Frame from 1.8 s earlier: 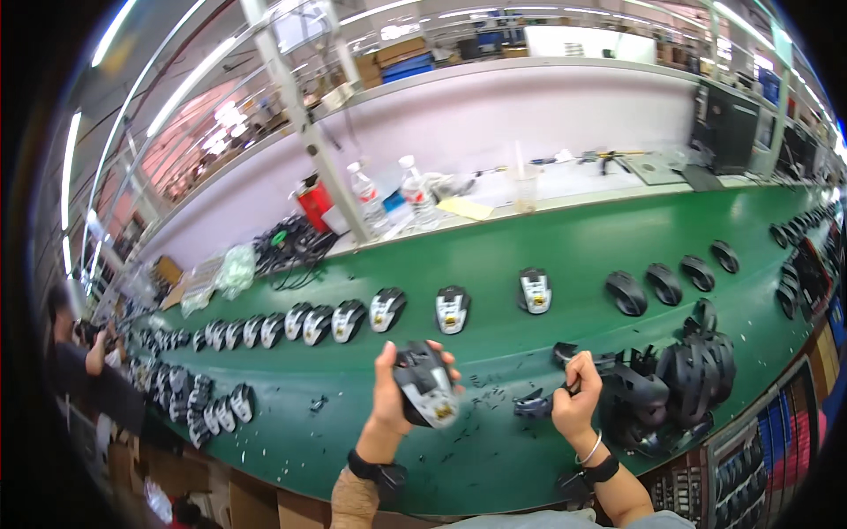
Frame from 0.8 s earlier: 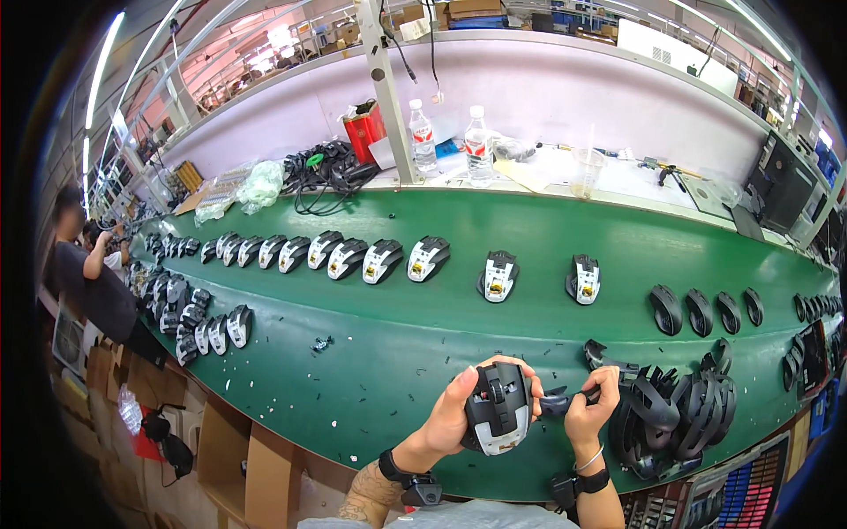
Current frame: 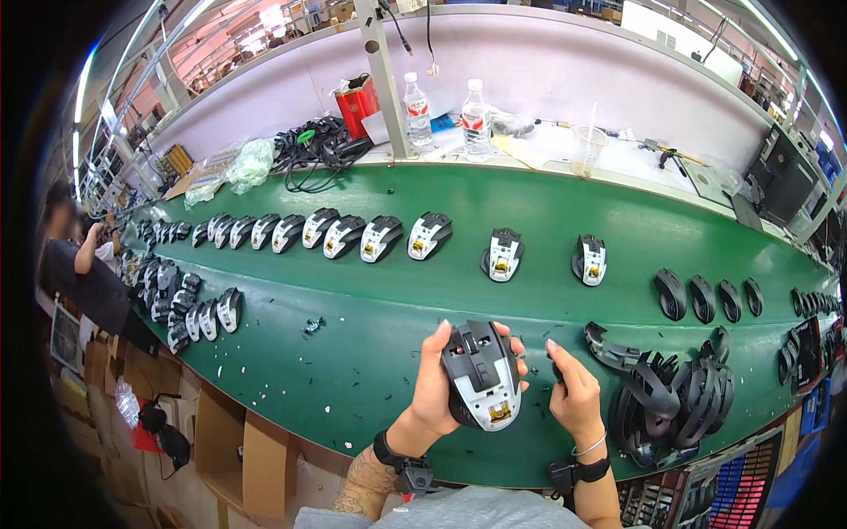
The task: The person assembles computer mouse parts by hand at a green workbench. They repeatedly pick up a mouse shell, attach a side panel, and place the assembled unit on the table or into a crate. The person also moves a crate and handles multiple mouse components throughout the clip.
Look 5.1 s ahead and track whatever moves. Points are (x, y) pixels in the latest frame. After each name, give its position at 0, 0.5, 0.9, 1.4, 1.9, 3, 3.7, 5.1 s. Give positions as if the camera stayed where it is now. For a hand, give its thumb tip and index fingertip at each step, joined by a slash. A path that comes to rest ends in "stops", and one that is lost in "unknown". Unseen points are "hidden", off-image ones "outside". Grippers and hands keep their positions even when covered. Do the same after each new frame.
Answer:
black and silver mouse body: (480, 376) (469, 350) (515, 349) (530, 361) (514, 345) (520, 352) (544, 339) (670, 280)
black mouse top cover: (556, 366) (570, 362) (522, 352) (530, 361) (520, 345) (526, 349) (548, 335) (672, 280)
black and silver mouse body: (502, 254) (502, 254) (502, 254) (502, 254) (502, 254) (502, 254) (502, 254) (519, 268)
left hand: (439, 320)/(505, 332) (418, 309)/(481, 310) (479, 322)/(514, 325) (544, 376)/(525, 336) (522, 357)/(513, 321) (481, 320)/(505, 331) (542, 361)/(537, 379) (554, 267)/(561, 245)
right hand: (563, 375)/(552, 349) (563, 363)/(572, 326) (527, 380)/(549, 333) (513, 390)/(544, 337) (549, 359)/(544, 376) (562, 353)/(540, 358) (575, 349)/(553, 352) (576, 362)/(589, 332)

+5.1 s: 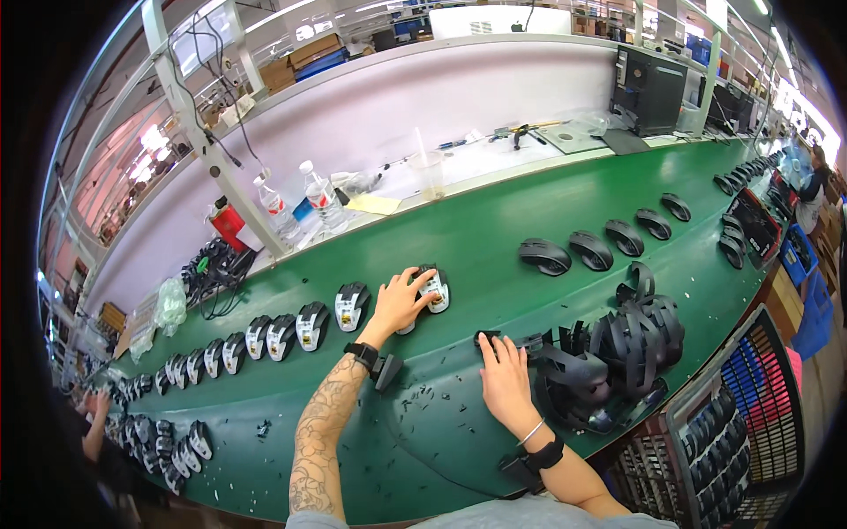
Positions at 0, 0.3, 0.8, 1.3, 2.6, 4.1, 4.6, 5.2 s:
black and silver mouse body: (433, 287) (433, 287) (433, 287) (433, 287) (445, 296) (422, 357) (424, 366) (450, 339)
black mouse top cover: (510, 345) (496, 354) (481, 371) (452, 363) (484, 344) (426, 355) (429, 361) (455, 335)
black and silver mouse body: (401, 312) (407, 309) (423, 303) stops
left hand: (435, 296)/(434, 273) (433, 329)/(432, 311) (486, 503)/(484, 521) (417, 353)/(435, 352) (465, 308)/(432, 271) (434, 364)/(416, 339) (389, 343)/(410, 348) (450, 353)/(457, 366)
right hand: (490, 371)/(486, 339) (488, 374)/(478, 347) (462, 383)/(463, 360) (472, 372)/(484, 348) (481, 362)/(491, 330) (472, 364)/(470, 378) (473, 358)/(455, 361) (506, 345)/(484, 346)

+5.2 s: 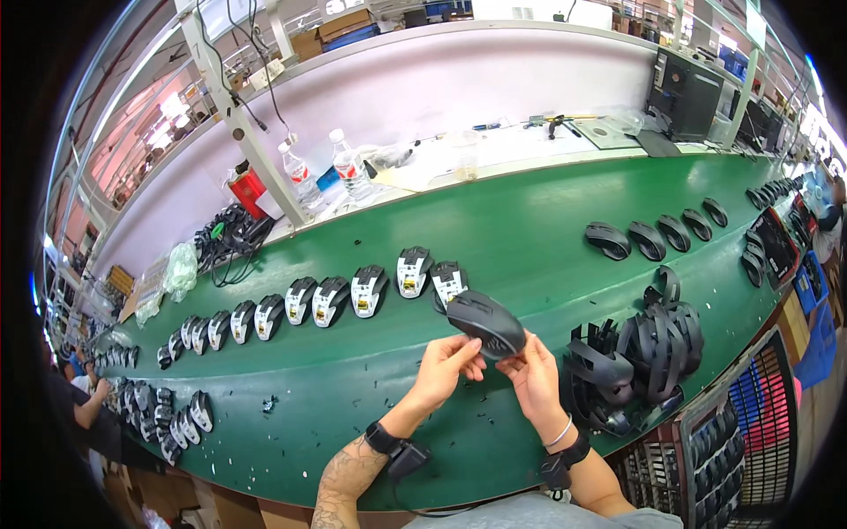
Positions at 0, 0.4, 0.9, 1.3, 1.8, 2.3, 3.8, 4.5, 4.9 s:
black and silver mouse body: (486, 325) (519, 286) (559, 279) stops
black mouse top cover: (491, 321) (523, 285) (562, 279) stops
black and silver mouse body: (449, 283) (449, 283) (449, 283) (449, 283) (449, 283) (449, 283) (476, 284) (473, 340) (463, 334)
black mouse top cover: (602, 366) (602, 366) (600, 371) (586, 361) (505, 352) (502, 346) (527, 326) (477, 340) (470, 333)
left hand: (477, 339)/(483, 354) (505, 292)/(493, 300) (565, 368)/(574, 345) (565, 353)/(573, 336) (487, 347)/(493, 340) (488, 329)/(495, 321) (496, 287)/(457, 260) (487, 347)/(460, 315) (471, 340)/(447, 309)
right hand: (534, 336)/(511, 335) (520, 349)/(507, 343) (493, 387)/(493, 379) (488, 389)/(496, 382) (491, 371)/(518, 325) (492, 363)/(514, 325) (511, 347)/(546, 311) (483, 364)/(500, 324) (502, 348)/(497, 356)

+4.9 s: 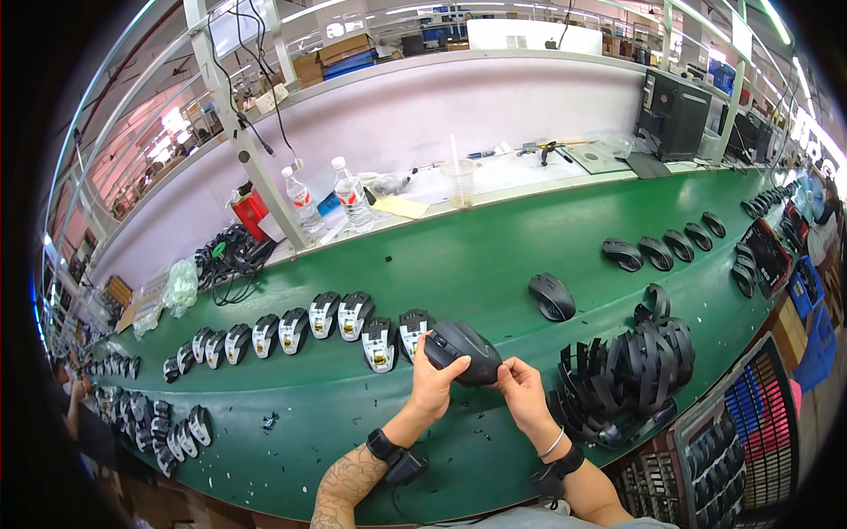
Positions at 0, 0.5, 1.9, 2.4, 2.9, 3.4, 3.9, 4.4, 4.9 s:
black and silver mouse body: (462, 353) (461, 357) (500, 295) (528, 291) stops
black mouse top cover: (468, 352) (468, 355) (504, 294) (531, 291) stops
black mouse top cover: hidden hidden hidden (587, 394) (593, 398) (592, 404) (601, 398) (494, 357) (481, 375)
left hand: (469, 359)/(446, 330) (425, 329)/(445, 335) (488, 296)/(494, 308) (565, 366)/(558, 361) (576, 403)/(584, 393) (564, 420)/(575, 411) (590, 396)/(586, 390) (486, 345)/(481, 347) (471, 370)/(464, 371)
right hand: (499, 366)/(493, 374) (496, 367)/(494, 374) (528, 353)/(498, 351) (498, 407)/(493, 397) (476, 420)/(476, 413) (472, 421)/(473, 414) (473, 422)/(474, 416) (487, 385)/(505, 340) (483, 395)/(490, 355)

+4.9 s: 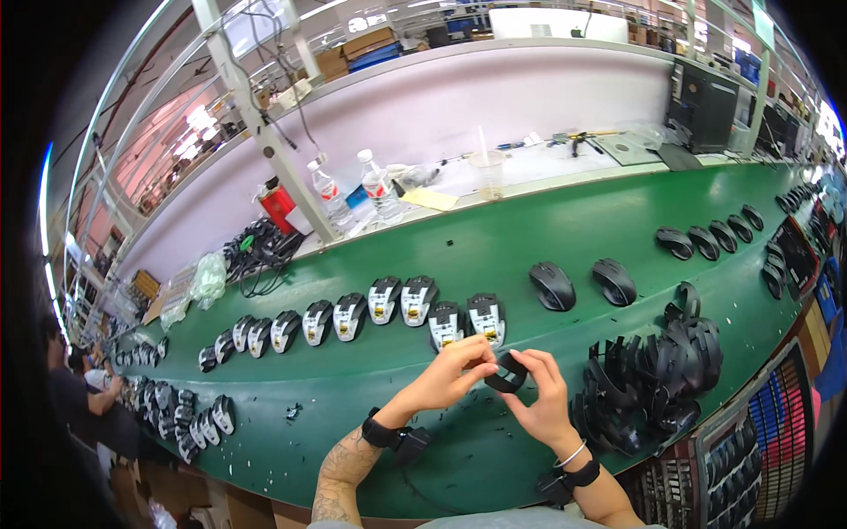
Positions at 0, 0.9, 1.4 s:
black mouse top cover: (506, 373) (536, 354) (537, 347)
black and silver mouse body: (418, 299) (413, 337) (413, 334)
black and silver mouse body: (384, 299) (374, 340) (375, 339)
black and silver mouse body: (348, 316) (341, 351) (341, 351)
left hand: (496, 367)/(488, 368) (414, 319)/(388, 309) (514, 320)/(479, 283)
right hand: (507, 392)/(515, 353) (530, 369)/(538, 346) (529, 367)/(554, 327)

